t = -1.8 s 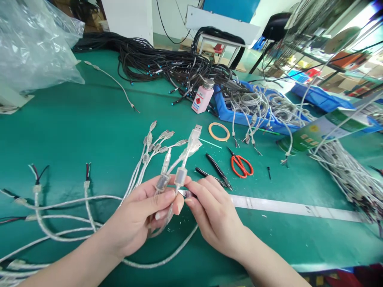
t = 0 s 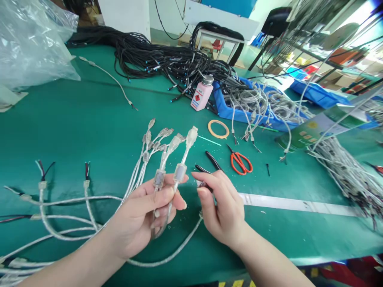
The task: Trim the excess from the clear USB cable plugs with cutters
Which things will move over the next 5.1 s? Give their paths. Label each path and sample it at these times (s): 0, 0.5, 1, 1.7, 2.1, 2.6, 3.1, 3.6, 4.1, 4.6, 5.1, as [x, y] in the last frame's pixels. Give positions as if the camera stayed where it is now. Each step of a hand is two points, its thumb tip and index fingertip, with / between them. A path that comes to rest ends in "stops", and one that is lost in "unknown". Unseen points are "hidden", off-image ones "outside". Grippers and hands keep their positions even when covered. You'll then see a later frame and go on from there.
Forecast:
metal craft knife: [203, 185] [192, 195] [195, 191] [194, 192] [219, 194] [255, 169] [231, 169] [225, 175] [233, 174] [230, 174] [227, 168]
clear USB cable: [180, 172] [182, 177] [182, 177] [183, 179] [185, 181] [205, 196] stops
clear USB cable: [160, 179] [162, 180] [161, 180] [164, 181] [165, 182] [180, 191] [188, 193] [191, 195] [204, 197] [203, 198] [199, 195]
clear USB cable: [159, 182] [160, 181] [159, 182] [162, 182] [163, 183] [175, 195] [170, 196] [173, 196] [176, 207] [174, 209] [171, 204]
left hand: [177, 186]/[180, 183] [184, 191]/[177, 186] [184, 192]/[175, 185] [186, 194]/[175, 187] [189, 195]/[176, 189] [188, 192]/[197, 194] [191, 196]/[192, 192] [190, 189]/[192, 202] [199, 216]/[200, 206] [199, 219]/[193, 216] [199, 212]/[187, 208]
right hand: [200, 191]/[191, 179] [190, 200]/[184, 183] [189, 195]/[187, 181] [191, 195]/[187, 182] [199, 190]/[193, 191] [235, 166]/[228, 167] [228, 164]/[218, 174] [211, 177]/[200, 173] [215, 169]/[207, 178] [212, 169]/[208, 181] [214, 166]/[204, 173]

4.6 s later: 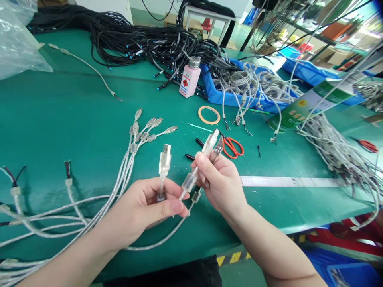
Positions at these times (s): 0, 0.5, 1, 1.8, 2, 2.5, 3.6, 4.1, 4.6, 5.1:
metal craft knife: [215, 155] [213, 150] [226, 127] [219, 145] [218, 150] stops
black-handled cutters: [198, 147] [198, 147] [198, 147] [218, 151] [181, 173] [183, 159] [175, 168] [174, 169] [174, 170] [201, 159]
clear USB cable: [190, 182] [187, 179] [177, 170] [175, 168] [175, 172] [177, 175] [176, 171] [176, 170] [178, 170] [183, 176]
clear USB cable: [161, 195] [158, 192] [153, 180] [151, 179] [149, 183] [150, 186] [154, 186] [152, 180] [153, 180] [160, 185]
left hand: [186, 202]/[181, 200] [186, 196]/[175, 193] [173, 176]/[173, 171] [172, 173]/[172, 169] [173, 179]/[170, 175] [175, 184]/[173, 181] [174, 182]/[172, 179] [178, 178]/[171, 171] [175, 176]/[170, 175] [183, 178]/[178, 188]
right hand: [197, 152]/[195, 165] [199, 149]/[192, 158] [208, 142]/[205, 140] [223, 142]/[210, 142] [183, 177]/[173, 163] [184, 170]/[178, 177] [173, 180]/[171, 172] [175, 178]/[170, 167] [176, 178]/[173, 169] [192, 155]/[184, 162]

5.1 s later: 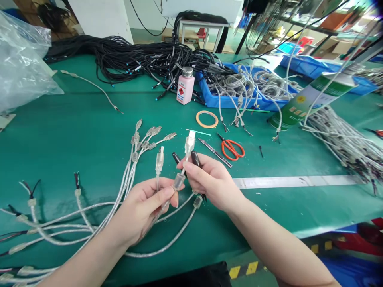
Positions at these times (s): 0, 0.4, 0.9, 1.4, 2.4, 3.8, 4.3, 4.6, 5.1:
black-handled cutters: [195, 163] [195, 163] [181, 163] [192, 165] [181, 170] [224, 148] [201, 166] [194, 163] [172, 179]
clear USB cable: [179, 181] [178, 181] [177, 180] [177, 180] [180, 184] [197, 188] hidden hidden hidden
clear USB cable: [157, 191] [154, 191] [155, 195] [152, 191] [158, 195] [165, 188] [179, 186] [178, 185] [176, 182]
left hand: [179, 183]/[176, 194] [180, 186]/[175, 188] [175, 186]/[174, 199] [177, 187]/[172, 189] [177, 187]/[174, 194] [173, 185]/[181, 174] [182, 195]/[185, 185] [180, 195]/[179, 187] [172, 188]/[172, 188]
right hand: [185, 161]/[179, 167] [184, 160]/[184, 171] [183, 170]/[180, 180] [182, 165]/[178, 172] [181, 175]/[175, 181] [210, 145]/[204, 145] [186, 162]/[187, 172] [191, 155]/[180, 167] [172, 187]/[167, 179]

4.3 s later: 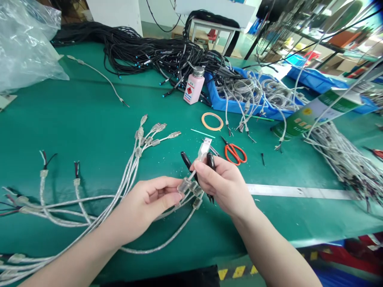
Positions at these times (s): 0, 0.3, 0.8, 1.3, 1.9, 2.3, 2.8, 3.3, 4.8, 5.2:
metal craft knife: [215, 151] [215, 151] [215, 151] [215, 151] [215, 151] [215, 151] [215, 151] [215, 151] [215, 151] [223, 141]
black-handled cutters: [208, 167] [201, 164] [176, 178] [176, 176] [177, 177] [205, 169] [208, 170] [205, 169] [205, 162] [211, 159]
clear USB cable: [184, 186] [183, 185] [180, 181] [179, 182] [180, 179] [185, 182] [188, 185] [186, 184] [172, 167] [175, 168]
left hand: [187, 195]/[190, 185] [184, 194]/[183, 187] [176, 187]/[176, 187] [178, 190]/[179, 189] [179, 185]/[177, 183] [184, 187]/[186, 189] [181, 203]/[189, 187] [183, 195]/[184, 185] [171, 172]/[171, 176] [173, 180]/[170, 172]
right hand: [195, 163]/[193, 172] [200, 155]/[186, 166] [177, 187]/[171, 177] [180, 181]/[175, 182] [183, 182]/[176, 176] [192, 163]/[184, 170] [193, 164]/[197, 176] [194, 164]/[185, 172] [203, 148]/[200, 150] [213, 148]/[216, 152]

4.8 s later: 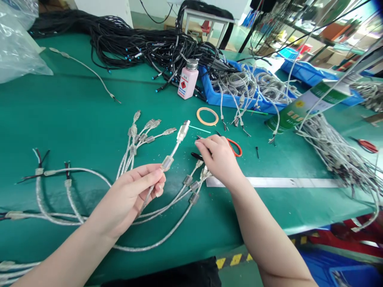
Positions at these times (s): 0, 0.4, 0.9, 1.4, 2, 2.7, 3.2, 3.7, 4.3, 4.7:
metal craft knife: [200, 138] [218, 136] [220, 127] [173, 174] [172, 171] [172, 171] [174, 177] [174, 177] [176, 172] [176, 174]
clear USB cable: [167, 163] [170, 165] [161, 157] [155, 157] [159, 159] [160, 160] [166, 163] [164, 160] [161, 158] [160, 158]
left hand: [165, 169]/[166, 173] [168, 177]/[165, 168] [162, 171]/[163, 169] [157, 168]/[165, 162] [159, 170]/[166, 165] [159, 172]/[168, 166] [160, 175]/[166, 165] [159, 172]/[163, 163] [161, 171]/[162, 164] [159, 170]/[158, 165]
right hand: [198, 143]/[196, 145] [208, 143]/[211, 147] [218, 132]/[213, 130] [173, 179]/[164, 172] [174, 176]/[168, 168] [175, 174]/[168, 165] [178, 181]/[170, 169] [175, 180]/[168, 168] [173, 176]/[172, 172] [174, 176]/[168, 171]

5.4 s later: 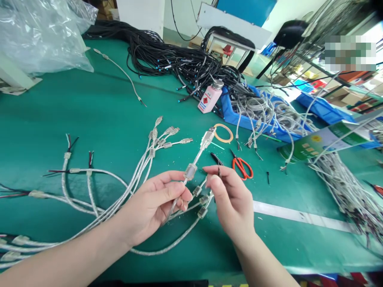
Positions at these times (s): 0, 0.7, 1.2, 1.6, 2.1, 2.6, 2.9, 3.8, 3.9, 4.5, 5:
metal craft knife: [219, 173] [212, 184] [243, 164] [224, 160] [222, 172] [224, 172] [224, 175] [195, 186] [196, 184] [198, 182] [197, 179]
clear USB cable: [190, 171] [196, 178] [200, 192] [200, 193] hidden hidden hidden hidden hidden hidden hidden
clear USB cable: hidden hidden hidden [149, 152] [202, 190] [203, 188] [203, 191] [188, 166] stops
left hand: [190, 183]/[186, 179] [198, 189]/[188, 182] [195, 187]/[198, 189] [162, 159]/[156, 154] [195, 203]/[196, 207] [196, 215]/[192, 211] [198, 217]/[195, 218] [189, 183]/[187, 170] [189, 184]/[187, 169] [189, 185]/[185, 172] [187, 181]/[185, 170]
right hand: [208, 178]/[202, 174] [195, 189]/[195, 199] [229, 164]/[224, 164] [221, 164]/[211, 161] [208, 174]/[198, 177] [211, 171]/[202, 178] [210, 172]/[209, 185] [193, 188]/[189, 173] [194, 187]/[189, 173] [194, 184]/[193, 174] [192, 180]/[192, 178]

